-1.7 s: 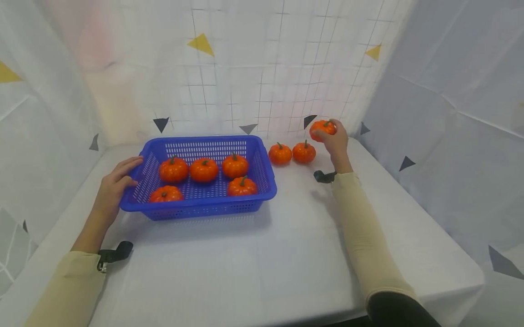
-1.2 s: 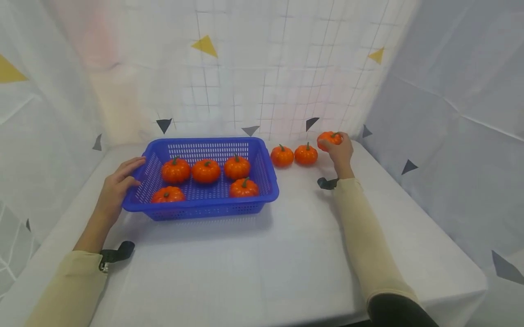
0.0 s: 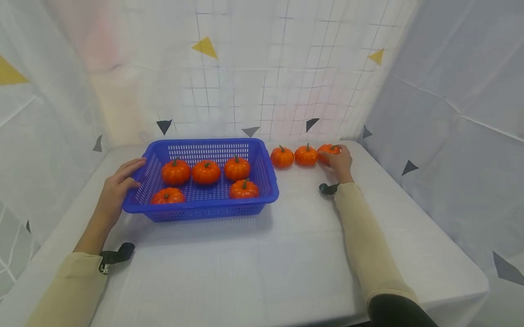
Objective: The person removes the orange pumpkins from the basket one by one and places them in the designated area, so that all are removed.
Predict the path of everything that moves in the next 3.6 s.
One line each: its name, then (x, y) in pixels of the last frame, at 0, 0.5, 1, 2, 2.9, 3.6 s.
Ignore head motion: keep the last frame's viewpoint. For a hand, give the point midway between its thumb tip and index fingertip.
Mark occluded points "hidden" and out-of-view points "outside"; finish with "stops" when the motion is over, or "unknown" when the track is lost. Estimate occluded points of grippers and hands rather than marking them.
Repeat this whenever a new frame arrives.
right hand: (337, 149) (337, 149) (337, 150) (341, 146) (327, 127) (280, 130)

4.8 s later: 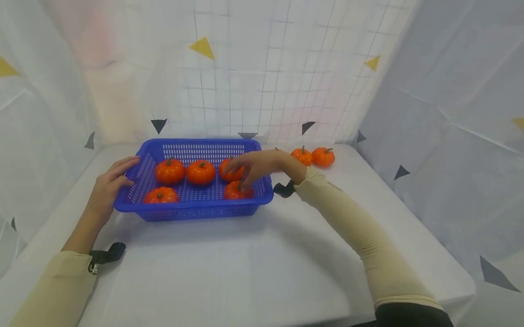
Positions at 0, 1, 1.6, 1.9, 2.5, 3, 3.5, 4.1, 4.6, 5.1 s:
small orange pumpkin: (238, 192) (236, 190) (234, 190) (232, 188) (232, 185) (231, 183) (231, 181) (232, 176) (235, 170) (250, 160)

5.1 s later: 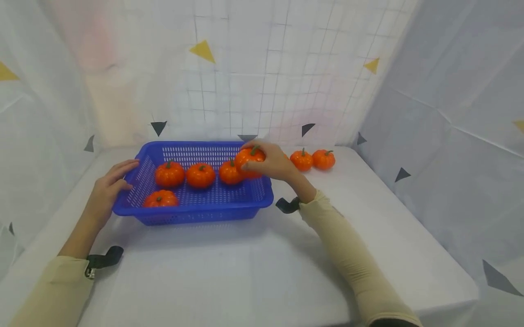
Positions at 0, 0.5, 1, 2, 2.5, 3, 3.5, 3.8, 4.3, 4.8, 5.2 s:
small orange pumpkin: (251, 163) (269, 157) (280, 156) (284, 177) stops
right hand: (248, 158) (267, 152) (278, 151) (282, 173) (284, 178) (284, 177) (283, 176) (284, 176) (285, 178) (290, 165) (275, 155)

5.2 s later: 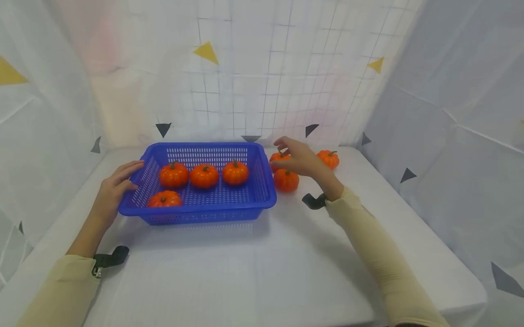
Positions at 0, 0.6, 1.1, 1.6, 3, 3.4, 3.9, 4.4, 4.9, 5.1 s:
small orange pumpkin: (235, 174) (235, 174) (235, 174) (235, 174) (235, 174) (234, 174) (233, 173) (229, 169) (226, 161) (233, 157)
right hand: (278, 156) (247, 152) (236, 151) (235, 158) (235, 170) (235, 171) (233, 172) (226, 164) (224, 160) (231, 155)

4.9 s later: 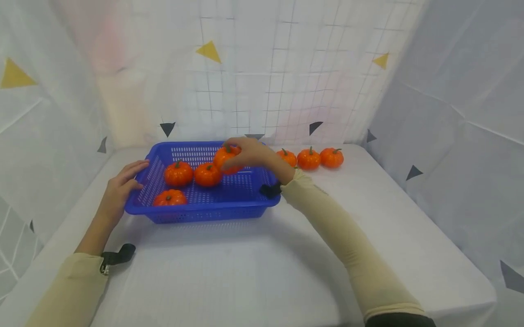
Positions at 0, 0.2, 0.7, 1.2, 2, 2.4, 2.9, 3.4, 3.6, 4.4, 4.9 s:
small orange pumpkin: (229, 160) (236, 155) (256, 153) (271, 150) (301, 153) (311, 159) (319, 166) (316, 175) stops
right hand: (227, 158) (234, 153) (256, 148) (272, 146) (303, 151) (314, 157) (320, 165) (319, 172) (318, 173) (318, 171) (312, 155)

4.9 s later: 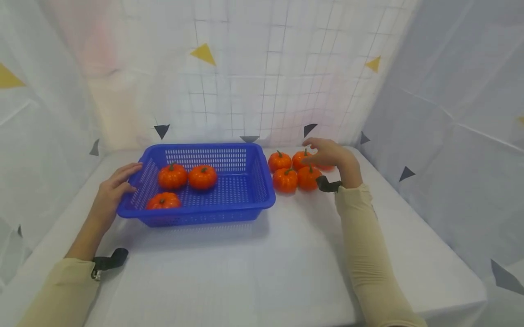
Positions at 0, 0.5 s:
right hand: (307, 156) (267, 145)

